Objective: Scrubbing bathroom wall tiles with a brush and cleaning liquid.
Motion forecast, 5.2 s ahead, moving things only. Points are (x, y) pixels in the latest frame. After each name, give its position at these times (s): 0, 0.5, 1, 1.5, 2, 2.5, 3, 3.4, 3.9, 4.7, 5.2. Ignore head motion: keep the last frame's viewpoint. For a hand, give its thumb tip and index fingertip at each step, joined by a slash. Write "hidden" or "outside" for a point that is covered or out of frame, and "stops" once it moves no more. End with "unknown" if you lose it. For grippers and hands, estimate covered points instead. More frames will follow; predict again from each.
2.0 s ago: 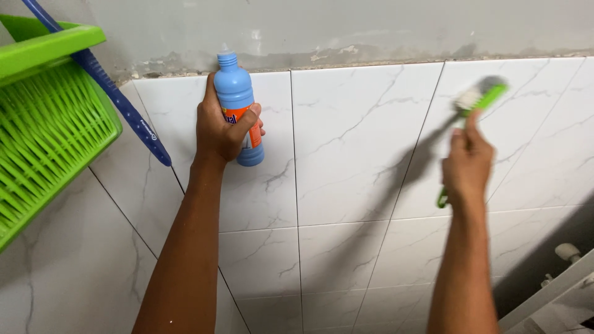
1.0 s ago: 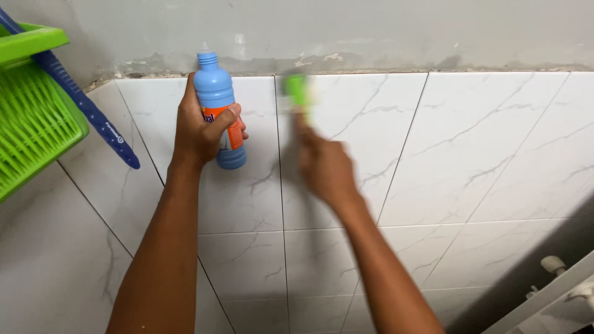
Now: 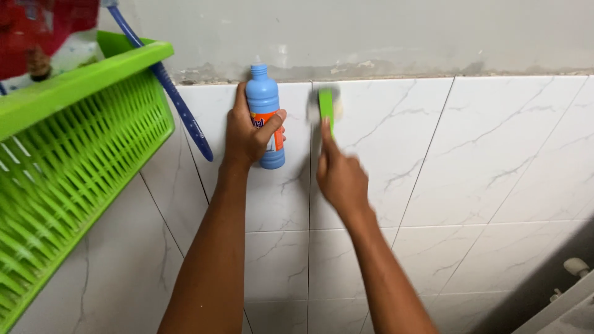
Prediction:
green scrub brush: (328, 120) (328, 97) (323, 165) (323, 203) (327, 149) (333, 95) (321, 172) (322, 186) (342, 105) (345, 167) (399, 113)
right hand: (324, 157)/(324, 122) (322, 138)/(325, 103) (320, 189)/(322, 161) (321, 225)/(323, 198) (321, 184)/(328, 153) (325, 138)/(332, 98) (319, 200)/(323, 171) (317, 212)/(322, 183) (335, 145)/(338, 111) (356, 189)/(342, 166) (411, 149)/(394, 120)

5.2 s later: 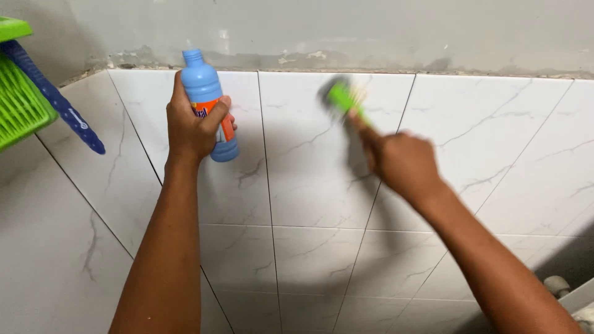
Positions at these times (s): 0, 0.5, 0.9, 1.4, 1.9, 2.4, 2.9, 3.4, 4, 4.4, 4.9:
blue cleaner bottle with orange label: (208, 106) (224, 97) (252, 101) (238, 107) (233, 111) (232, 109) (231, 110) (236, 108) (214, 105) (208, 110) (206, 106)
green scrub brush: (356, 111) (412, 87) (368, 203) (372, 199) (438, 114) (459, 115) (353, 95) (276, 91) (337, 103) (389, 119) (286, 140)
left hand: (225, 97)/(208, 75) (245, 94)/(207, 67) (272, 99)/(240, 66) (257, 103)/(238, 72) (251, 108)/(239, 79) (249, 106)/(237, 85) (249, 106)/(235, 80) (253, 103)/(228, 73) (233, 102)/(212, 81) (224, 104)/(212, 80) (226, 101)/(214, 80)
right hand: (368, 151)/(350, 119) (419, 128)/(402, 97) (383, 209)/(363, 196) (388, 214)/(373, 200) (414, 151)/(420, 133) (434, 139)/(447, 116) (352, 128)/(356, 108) (280, 131)/(283, 103) (329, 141)/(330, 122) (376, 148)/(382, 131) (297, 172)/(293, 146)

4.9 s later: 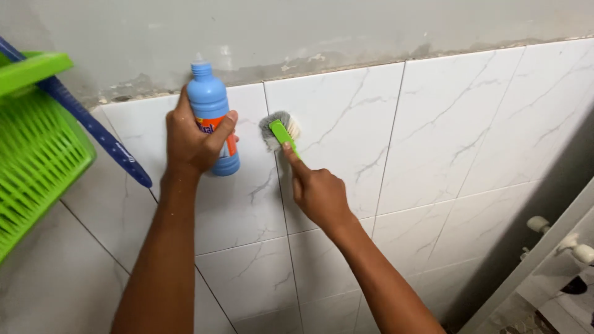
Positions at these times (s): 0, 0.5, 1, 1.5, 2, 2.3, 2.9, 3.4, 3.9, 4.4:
blue cleaner bottle with orange label: (213, 119) (215, 119) (216, 120) (229, 133) (248, 170) stops
green scrub brush: (289, 145) (408, 121) (409, 132) (295, 167) (392, 160) (303, 187) (320, 199) (295, 165) (300, 208) (300, 251)
left hand: (235, 111)/(217, 91) (235, 115)/(220, 95) (236, 116)/(220, 95) (248, 130)/(229, 108) (265, 167)/(249, 151) stops
right hand: (305, 174)/(295, 150) (391, 148)/(395, 132) (397, 158)/(401, 142) (305, 192)/(299, 174) (380, 181)/(386, 166) (307, 210)/(301, 187) (328, 224)/(327, 206) (294, 194)/(297, 172) (308, 235)/(313, 211) (305, 268)/(304, 249)

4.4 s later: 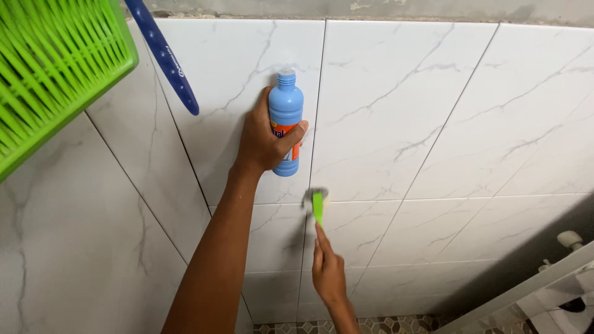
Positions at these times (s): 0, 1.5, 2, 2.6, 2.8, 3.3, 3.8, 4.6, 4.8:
green scrub brush: (318, 220) (342, 203) (367, 164) (395, 121) (369, 200) (383, 141) (359, 94) (336, 142) (327, 203)
right hand: (321, 238)/(322, 219) (342, 224)/(347, 203) (362, 191)/(368, 168) (387, 152)/(396, 127) (367, 215)/(375, 195) (376, 175)/(383, 150) (352, 135)/(358, 103) (331, 176)/(335, 147) (326, 224)/(329, 201)

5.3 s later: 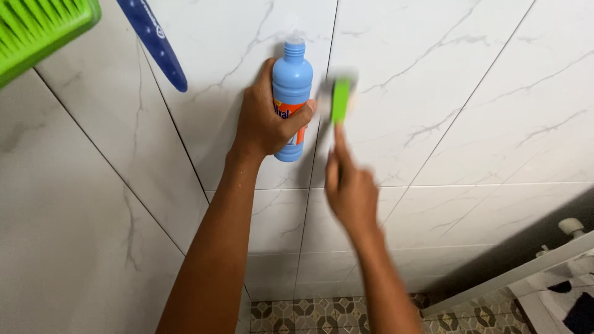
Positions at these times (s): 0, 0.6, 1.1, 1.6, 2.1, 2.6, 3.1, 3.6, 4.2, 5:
blue cleaner bottle with orange label: (291, 101) (292, 104) (291, 102) (295, 103) (296, 110) (288, 102) (324, 127) (378, 92) (416, 79) (320, 111)
green scrub brush: (338, 122) (351, 74) (334, 146) (336, 193) (390, 96) (423, 98) (375, 185) (414, 155) (406, 162) (383, 187)
left hand: (314, 105)/(294, 77) (313, 105)/(294, 78) (314, 103)/(294, 79) (318, 108)/(297, 81) (319, 111)/(299, 86) (330, 124)/(312, 102) (348, 131)/(328, 108) (400, 115)/(369, 80) (413, 106)/(396, 76) (340, 112)/(324, 97)
right hand: (332, 161)/(339, 130) (341, 122)/(349, 81) (328, 177)/(336, 148) (335, 211)/(341, 188) (381, 137)/(390, 102) (414, 133)/(421, 103) (375, 206)/(378, 184) (410, 178)/(421, 151) (401, 187)/(408, 162) (383, 211)/(386, 186)

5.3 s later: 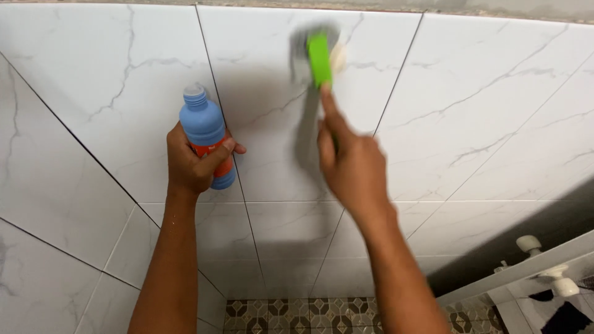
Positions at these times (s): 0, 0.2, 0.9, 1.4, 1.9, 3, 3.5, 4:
blue cleaner bottle with orange label: (208, 138) (209, 142) (206, 142) (209, 143) (212, 155) (200, 163) (205, 161) (206, 161)
green scrub brush: (324, 86) (329, 126) (365, 139) (374, 128) (338, 227) (340, 205) (345, 149) (319, 206)
left hand: (228, 143)/(220, 136) (219, 144)/(210, 137) (228, 142)/(221, 132) (232, 142)/(224, 134) (233, 155)/(227, 149) (225, 162)/(220, 151) (225, 165)/(219, 157) (226, 163)/(223, 153)
right hand: (323, 137)/(325, 101) (325, 165)/(331, 133) (357, 171)/(363, 146) (364, 164)/(374, 136) (337, 243)/(340, 225) (333, 226)/(337, 209) (340, 186)/(342, 160) (318, 230)/(321, 207)

